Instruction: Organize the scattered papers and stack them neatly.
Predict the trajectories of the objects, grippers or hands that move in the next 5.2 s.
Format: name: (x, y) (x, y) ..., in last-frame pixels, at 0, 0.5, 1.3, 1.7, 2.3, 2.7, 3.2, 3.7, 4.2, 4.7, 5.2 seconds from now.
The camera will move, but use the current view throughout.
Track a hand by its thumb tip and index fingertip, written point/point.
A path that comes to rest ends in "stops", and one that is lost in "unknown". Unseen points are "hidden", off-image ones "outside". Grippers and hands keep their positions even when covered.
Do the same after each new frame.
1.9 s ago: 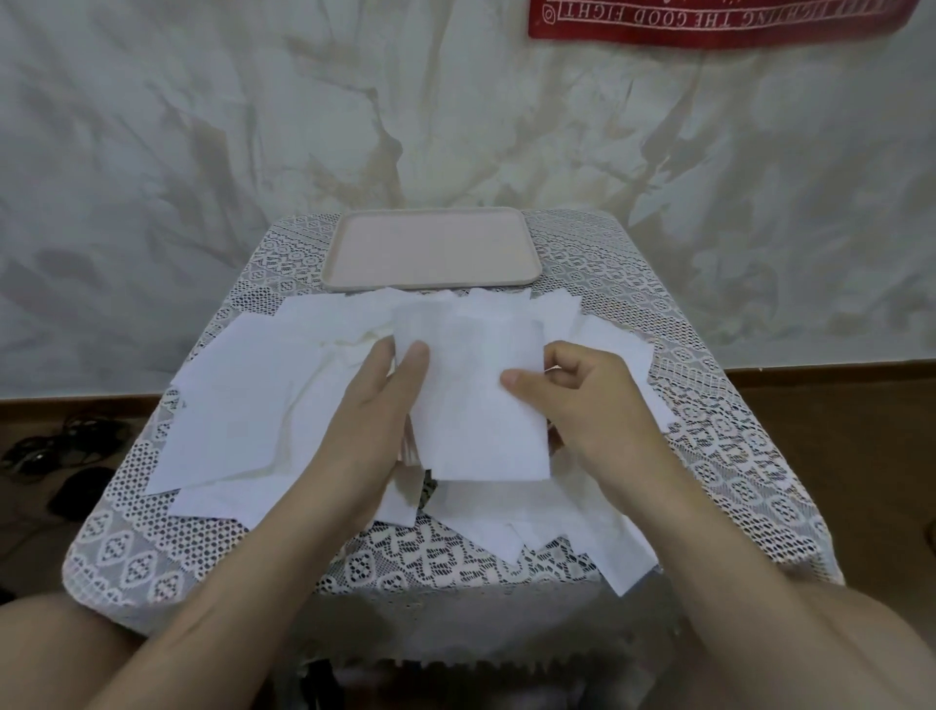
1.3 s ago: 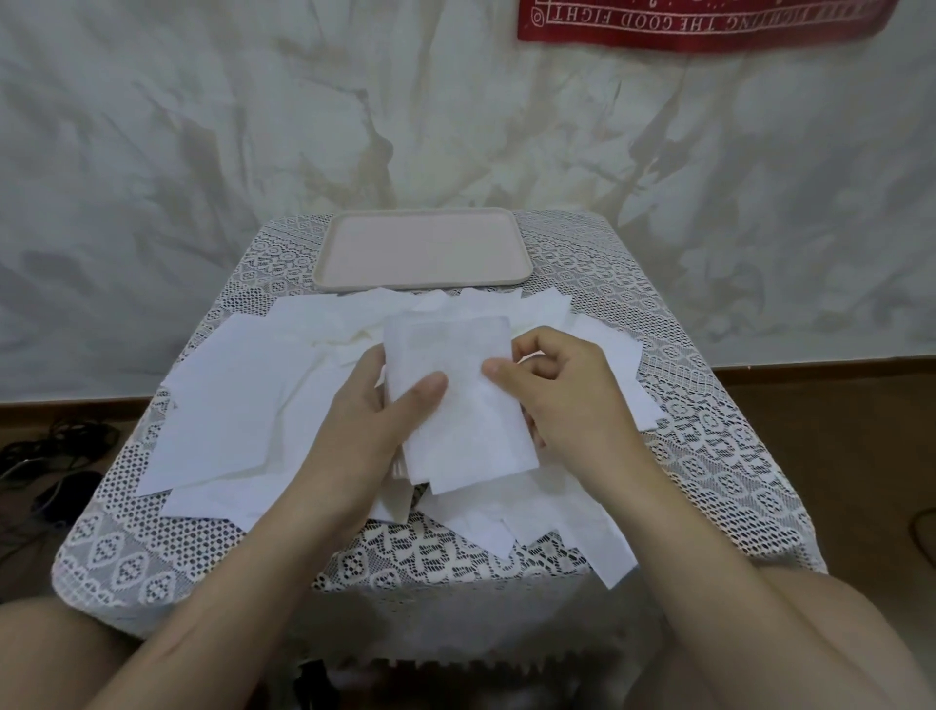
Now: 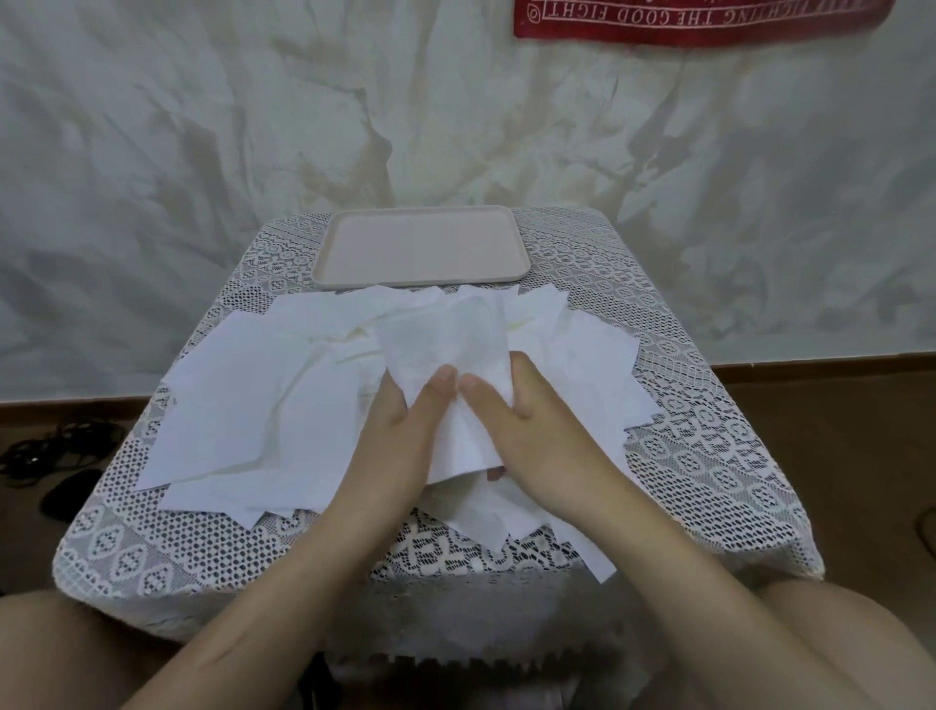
stack of white paper napkins: (453, 384) (466, 308) (465, 351) (471, 337) (453, 380) (444, 376) (450, 380) (410, 359) (375, 364) (363, 352) (371, 362)
few white paper napkins: hidden hidden hidden hidden (618, 373) (623, 374) (599, 351) (585, 240) (493, 336) (510, 356) (513, 338)
left hand: (450, 367)/(454, 344) (432, 330)/(405, 290) (459, 361)/(444, 347) (448, 333)/(439, 305) (457, 348)/(457, 341) (433, 343)/(442, 333) (438, 352)/(450, 338) (397, 332)/(410, 321) (359, 333)/(374, 324) (349, 324)/(366, 316) (356, 335)/(371, 333)
right hand: (462, 373)/(463, 376) (491, 328)/(493, 296) (488, 351)/(496, 311) (499, 325)/(504, 306) (470, 339)/(468, 363) (616, 353)/(634, 373) (575, 346)/(581, 344) (593, 248)/(592, 228) (521, 317)/(531, 325) (512, 327)/(528, 344) (525, 304)/(553, 327)

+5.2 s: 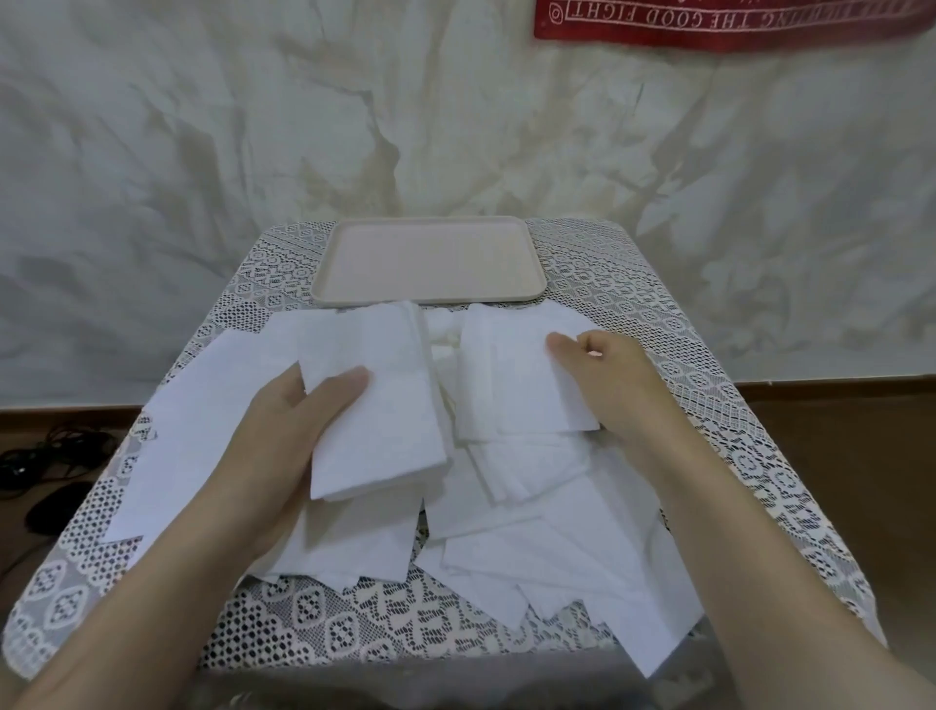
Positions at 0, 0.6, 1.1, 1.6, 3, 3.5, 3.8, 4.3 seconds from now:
stack of white paper napkins: (374, 401) (378, 405) (374, 411) (400, 410) (426, 422) (378, 375) (437, 362) (434, 379)
few white paper napkins: (534, 375) (567, 375) (541, 393) (523, 373) (437, 418) hidden hidden hidden
left hand: (358, 372)/(374, 368) (362, 377)/(377, 369) (359, 382)/(376, 372) (373, 360)/(387, 339) (373, 369)/(392, 347) (360, 345)/(366, 324) (381, 397)/(377, 332) (439, 392)/(416, 347)
right hand: (546, 333)/(578, 361) (581, 336)/(573, 334) (551, 370)/(571, 380) (547, 366)/(530, 355) (469, 374)/(495, 397) (402, 406)/(419, 409) (479, 363)/(477, 324) (464, 379)/(459, 344)

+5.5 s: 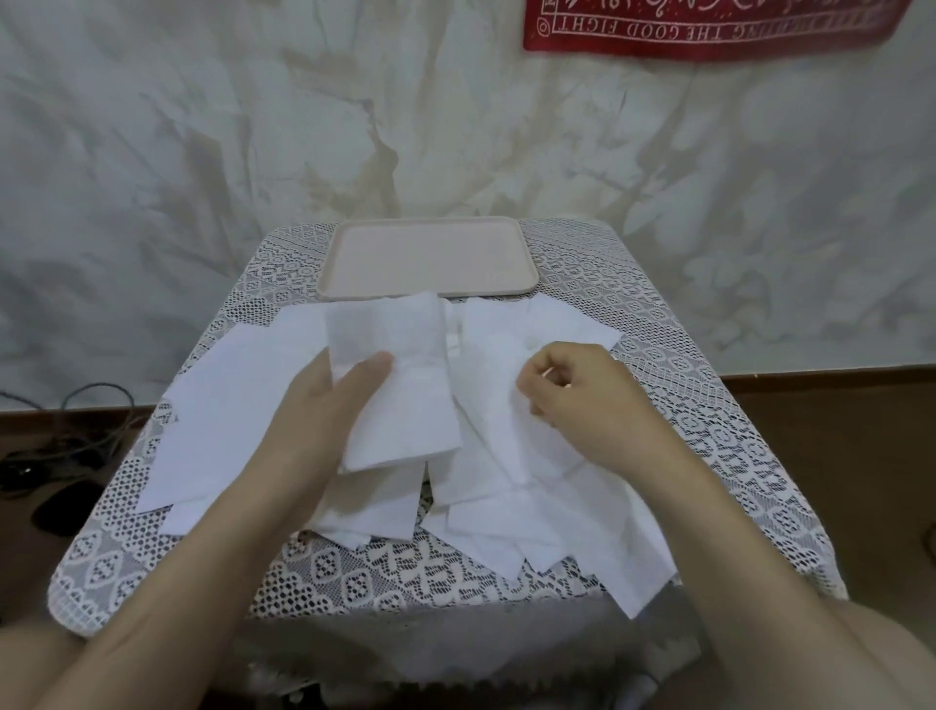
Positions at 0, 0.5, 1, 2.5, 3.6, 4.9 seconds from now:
stack of white paper napkins: (392, 382) (389, 389) (393, 389) (393, 390) (400, 391) (404, 397)
few white paper napkins: (529, 417) (529, 403) (537, 394) (565, 403) (561, 388) (502, 390)
right hand: (516, 374)/(518, 389) (540, 373)/(561, 379) (554, 360)/(575, 373) (581, 376)/(594, 381) (567, 369)/(568, 371) (504, 371)/(499, 373)

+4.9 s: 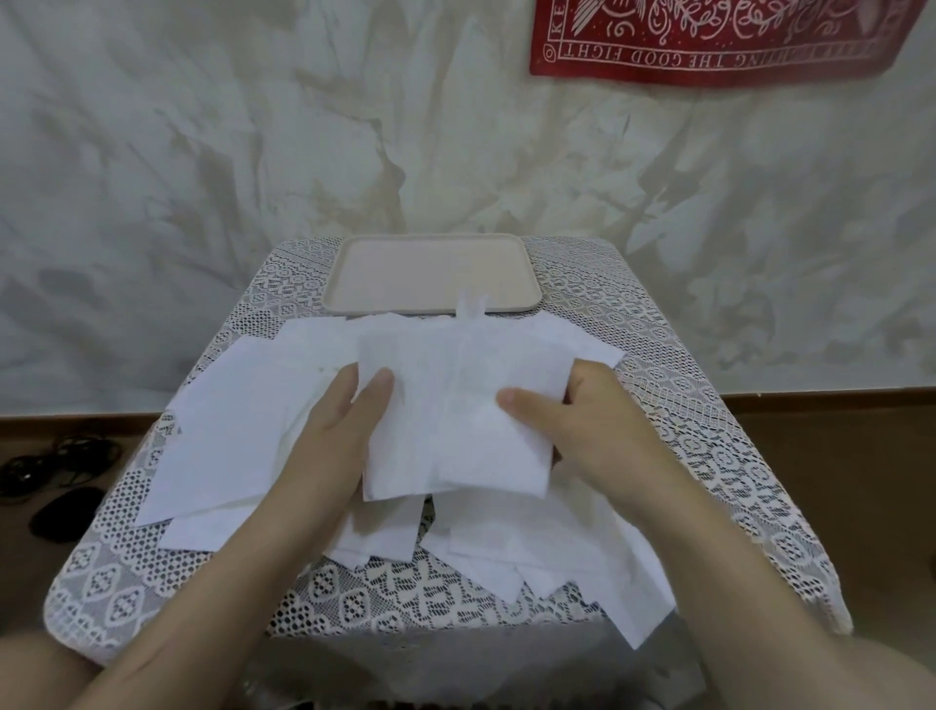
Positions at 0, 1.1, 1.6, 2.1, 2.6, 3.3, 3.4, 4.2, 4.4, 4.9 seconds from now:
stack of white paper napkins: (405, 414) (434, 420) (434, 419) (414, 411) (372, 396) (369, 404) (368, 405) (376, 409) (375, 410) (373, 417)
few white paper napkins: (503, 410) (442, 418) (445, 417) hidden hidden hidden hidden hidden hidden hidden
few white paper napkins: hidden hidden hidden (468, 339) (450, 355) (467, 338) (480, 357) (502, 403) (506, 399) (526, 384)
left hand: (388, 359)/(394, 347) (398, 371)/(405, 351) (389, 356)/(390, 340) (398, 378)/(405, 367) (361, 362)/(368, 359) (357, 368)/(364, 364) (350, 373)/(363, 365) (359, 374)/(373, 367) (359, 376)/(373, 365) (359, 382)/(373, 372)
right hand: (505, 391)/(500, 393) (444, 395)/(452, 392) (481, 383)/(501, 398) (480, 362)/(505, 380) (472, 380)/(470, 380) (500, 357)/(502, 365) (511, 373)/(512, 382) (501, 384)/(501, 370) (513, 368)/(514, 370) (548, 345)/(550, 350)

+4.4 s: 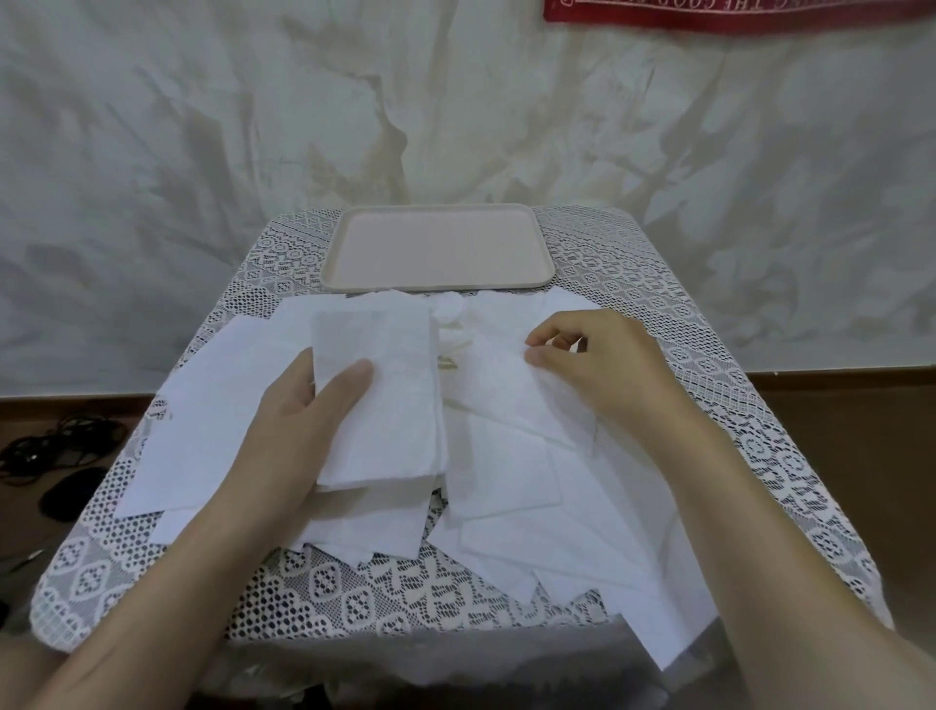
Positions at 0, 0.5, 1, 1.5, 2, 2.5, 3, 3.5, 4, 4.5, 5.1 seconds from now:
stack of white paper napkins: (377, 397) (375, 405) (394, 405) (413, 406) (416, 405) (409, 402) (414, 404) (407, 407) (414, 415) (413, 414) (436, 415)
few white paper napkins: (519, 384) (541, 367) (536, 425) (609, 435) (584, 428) (578, 388) (576, 402) (528, 377) (470, 395) (482, 387) (467, 406)
left hand: (359, 360)/(375, 348) (359, 367)/(374, 356) (378, 367)/(393, 353) (400, 367)/(413, 353) (406, 365)/(419, 348) (396, 364)/(408, 345) (398, 367)/(408, 352) (399, 352)/(393, 329) (396, 373)/(394, 372) (388, 352)/(400, 343) (400, 361)/(416, 346)
right hand: (527, 350)/(527, 351) (566, 324)/(568, 330) (522, 411)/(576, 426) (612, 412)/(616, 427) (575, 412)/(584, 409) (607, 358)/(610, 369) (588, 376)/(583, 380) (549, 362)/(539, 339) (496, 380)/(485, 366) (516, 362)/(507, 366) (474, 370)/(487, 375)

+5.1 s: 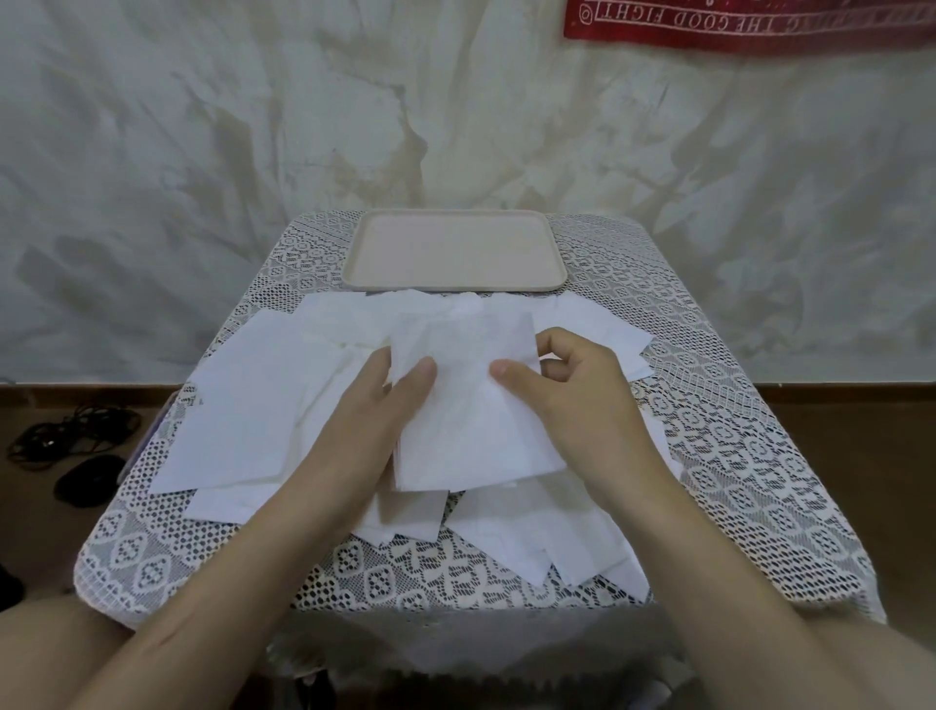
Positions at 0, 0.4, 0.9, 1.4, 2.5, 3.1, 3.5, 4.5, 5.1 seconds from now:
stack of white paper napkins: (456, 405) (458, 410) (446, 397) (474, 406) (454, 380) (452, 383) (438, 381) (403, 375) (404, 374)
few white paper napkins: (603, 334) (603, 334) (603, 334) (603, 334) (593, 327) (602, 326) (630, 259) (525, 377) (547, 380)
left hand: (425, 354)/(439, 341) (423, 356)/(439, 341) (431, 365)/(430, 341) (455, 370)/(462, 340) (448, 367)/(454, 353) (447, 368)/(453, 354) (436, 364)/(441, 350) (394, 355)/(404, 349) (396, 354)/(408, 349)
right hand: (493, 364)/(505, 370) (505, 377)/(535, 396) (472, 362)/(500, 360) (494, 375)/(492, 404) (604, 354)/(611, 345) (619, 332)/(628, 331) (651, 285)/(647, 279) (540, 370)/(558, 374) (575, 359)/(584, 364)

